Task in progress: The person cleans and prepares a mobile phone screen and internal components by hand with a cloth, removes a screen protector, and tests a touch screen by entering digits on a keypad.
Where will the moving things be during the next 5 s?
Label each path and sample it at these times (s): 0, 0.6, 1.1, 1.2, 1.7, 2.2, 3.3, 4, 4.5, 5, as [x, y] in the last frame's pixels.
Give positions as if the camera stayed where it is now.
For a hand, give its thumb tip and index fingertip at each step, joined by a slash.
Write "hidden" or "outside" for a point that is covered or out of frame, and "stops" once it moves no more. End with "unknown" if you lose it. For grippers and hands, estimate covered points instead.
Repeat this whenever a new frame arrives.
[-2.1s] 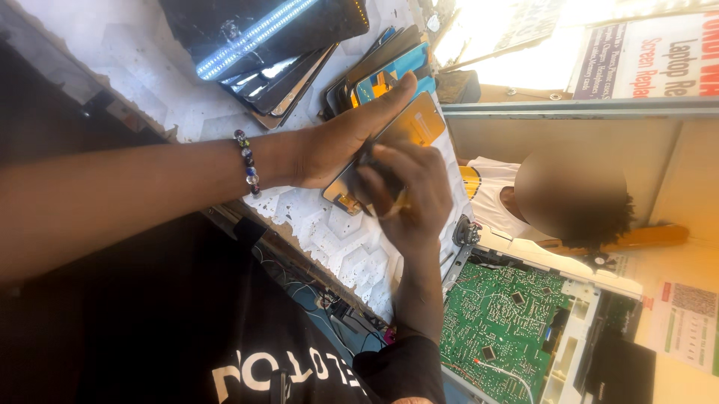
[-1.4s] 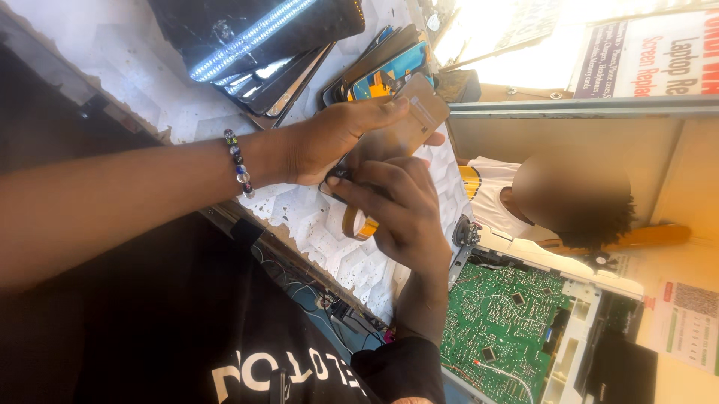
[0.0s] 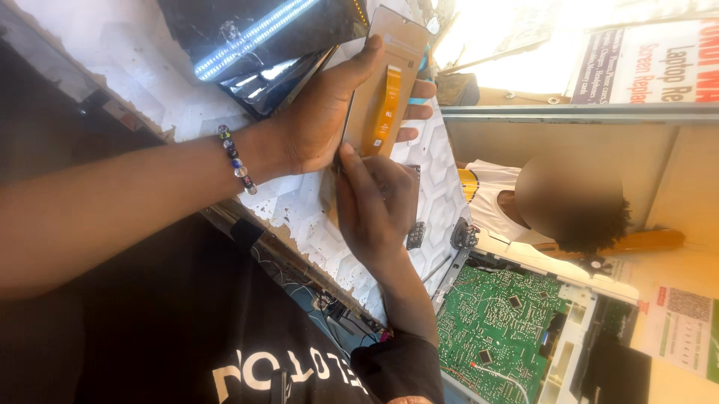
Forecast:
silver-backed phone screen with orange flex cable: [383, 92] [380, 90] [378, 92] [381, 96] [393, 98] [397, 112] [394, 108] [397, 94] [398, 106] [412, 104]
black patterned cloth: [338, 164] [362, 187] [358, 187] [341, 174] [372, 195] [396, 197] [396, 215] [385, 197] [381, 256] [407, 274]
left hand: [377, 33]/[420, 57] [372, 24]/[421, 53] [371, 26]/[422, 61] [375, 32]/[423, 66] [387, 39]/[431, 69] [397, 53]/[438, 82] [385, 67]/[423, 55] [415, 109]/[410, 30] [416, 130]/[426, 65] [409, 124]/[425, 90]
right hand: [341, 171]/[348, 151] [362, 180]/[370, 169] [358, 182]/[358, 165] [338, 184]/[340, 167] [381, 195]/[385, 177] [407, 185]/[416, 172] [429, 164]/[416, 172] [418, 147]/[401, 160] [434, 282]/[437, 280] [475, 297]/[486, 294]

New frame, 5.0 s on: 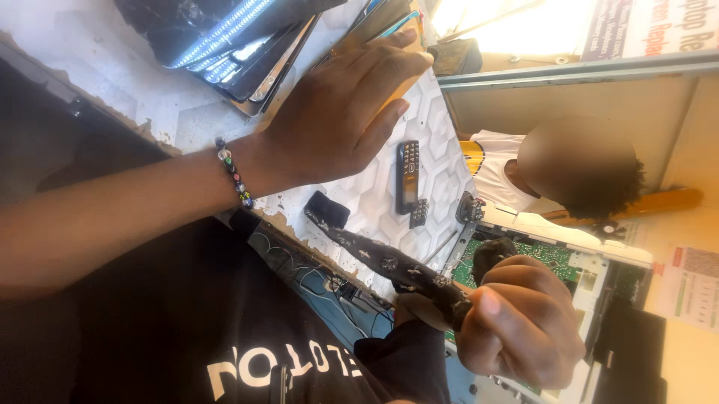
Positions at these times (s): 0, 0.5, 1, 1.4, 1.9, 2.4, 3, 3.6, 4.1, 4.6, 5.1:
silver-backed phone screen with orange flex cable: [402, 85] [397, 60] stops
black patterned cloth: [404, 272] [418, 266] [419, 263] [448, 222] [367, 189] [371, 172] [441, 200] [389, 154] [410, 151] [411, 148] [397, 144]
cracked black phone screen: [219, 17] [301, 20] [389, 62] [457, 94] [463, 58] [460, 77] [453, 89] [462, 90] [452, 107] [448, 102] [459, 66]
left hand: [402, 107]/[416, 68] [306, 58]/[266, 50] [359, 40]/[328, 23] [477, 25]/[505, 87] [453, 1]/[497, 51] [455, 23]/[491, 73] [462, 23]/[501, 78] [457, 42]/[489, 90] [466, 64]/[491, 117] [460, 67]/[485, 116] [450, 36]/[489, 54]
right hand: [479, 294]/[489, 292] [518, 281]/[539, 266] [542, 278]/[558, 250] [598, 194]/[601, 183] [411, 138]/[424, 115] [447, 115]/[453, 95] [501, 169]/[486, 169] [411, 162]/[405, 145] [465, 116]/[478, 91] [451, 123]/[459, 99] [428, 134]/[430, 115]

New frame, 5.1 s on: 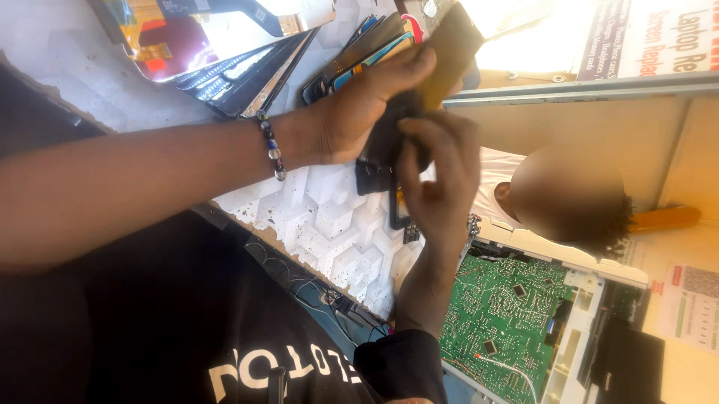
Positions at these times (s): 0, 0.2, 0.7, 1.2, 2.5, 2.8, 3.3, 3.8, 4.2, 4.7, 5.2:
black patterned cloth: [382, 151] [360, 174] [364, 166] [424, 181] [364, 175] [394, 158] [391, 160] [369, 169] [377, 156] [360, 169] [358, 170]
cracked black phone screen: [433, 76] [414, 81] [418, 70] [453, 69] [422, 97] [413, 120] [412, 129] [420, 99] [411, 105] [397, 69] [409, 68]
left hand: [424, 52]/[461, 67] [420, 40]/[452, 53] [415, 11]/[442, 46] [393, 0]/[449, 29] [417, 46]/[461, 74] [423, 71]/[453, 94] [424, 82]/[451, 105] [423, 35]/[456, 74] [423, 49]/[456, 87] outside/[442, 28] [393, 1]/[442, 27]
right hand: [411, 142]/[411, 124] [379, 191]/[364, 176] [367, 157]/[390, 116] [468, 142]/[467, 122] [400, 141]/[410, 124] [438, 121]/[449, 97] [435, 125]/[446, 101] [397, 163]/[382, 141] [423, 136]/[414, 115] [384, 171]/[369, 152] [366, 152]/[374, 138]

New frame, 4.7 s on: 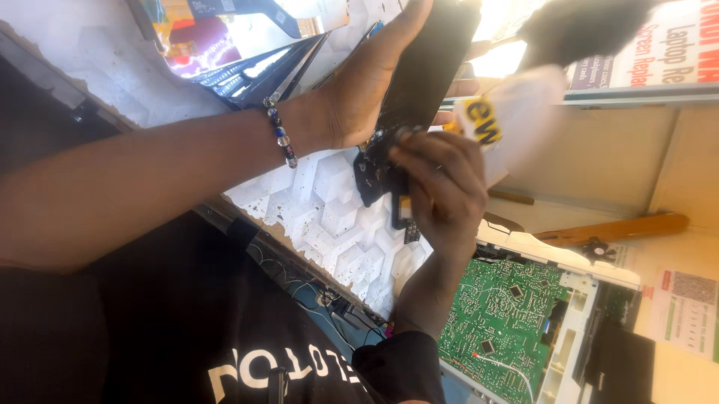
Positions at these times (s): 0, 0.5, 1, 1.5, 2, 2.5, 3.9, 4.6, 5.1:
black patterned cloth: [380, 166] [379, 167] [408, 146] [383, 154] [395, 149] [411, 144] [405, 140] [407, 146] [402, 150]
cracked black phone screen: [425, 67] [436, 67] [451, 93] [448, 58] [451, 85] [449, 108] [441, 104] [442, 112] [438, 112]
left hand: outside/[473, 28] outside/[472, 27] [459, 48]/[493, 91] [449, 0]/[461, 80] [455, 46]/[483, 96] [461, 58]/[493, 98] [469, 47]/[497, 73] [460, 69]/[488, 99] [470, 56]/[488, 84]
right hand: [403, 170]/[391, 150] [387, 150]/[399, 136] [456, 129]/[462, 97] [412, 162]/[403, 142] [436, 136]/[439, 112] [464, 132]/[471, 91] [458, 126]/[471, 70] [464, 127]/[480, 76] [445, 130]/[455, 90]

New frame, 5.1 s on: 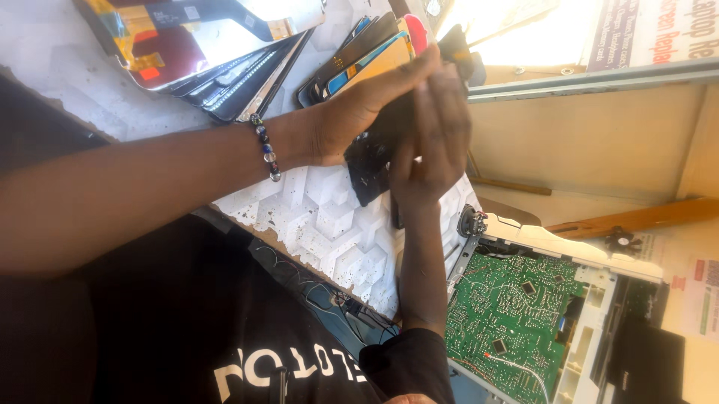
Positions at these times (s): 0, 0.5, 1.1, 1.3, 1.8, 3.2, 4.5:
black patterned cloth: [376, 148] [379, 147] [369, 151] [393, 146] [393, 147] [436, 151] [403, 154]
cracked black phone screen: [404, 107] [404, 107] [417, 107] [406, 124] [418, 134] [413, 177] [386, 179]
black smartphone: hidden hidden hidden hidden hidden [326, 340] [375, 219]
left hand: [423, 48]/[452, 72] [420, 45]/[445, 72] [409, 57]/[447, 80] [406, 73]/[440, 80] [412, 88]/[443, 114] [435, 138]/[448, 143] [387, 134]/[406, 147]
right hand: [418, 122]/[418, 83] [421, 116]/[423, 85] [385, 155]/[378, 125] [406, 151]/[413, 112] [399, 168]/[406, 131] [346, 372]/[350, 291] [335, 241]/[407, 222]

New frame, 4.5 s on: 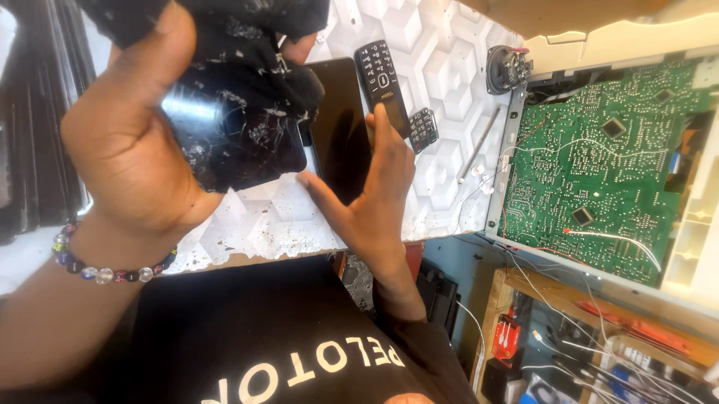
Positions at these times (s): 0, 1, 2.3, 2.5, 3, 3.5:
black patterned cloth: [236, 50] [222, 28] [336, 55] [320, 76] [310, 50] [286, 24]
cracked black phone screen: [236, 118] [230, 107] [288, 111] [281, 120] [271, 98] [258, 117]
black smartphone: [337, 132] [340, 138] [323, 164] stops
left hand: [166, 38]/[228, 33] [170, 36]/[221, 8] [242, 103]/[296, 102] [235, 89]/[307, 95] [229, 91]/[291, 80] [233, 90]/[304, 89]
right hand: [306, 181]/[383, 113] [316, 170]/[400, 100] [346, 82]/[332, 54] [308, 105]/[295, 72] [312, 104]/[316, 55] [278, 142]/[255, 78]

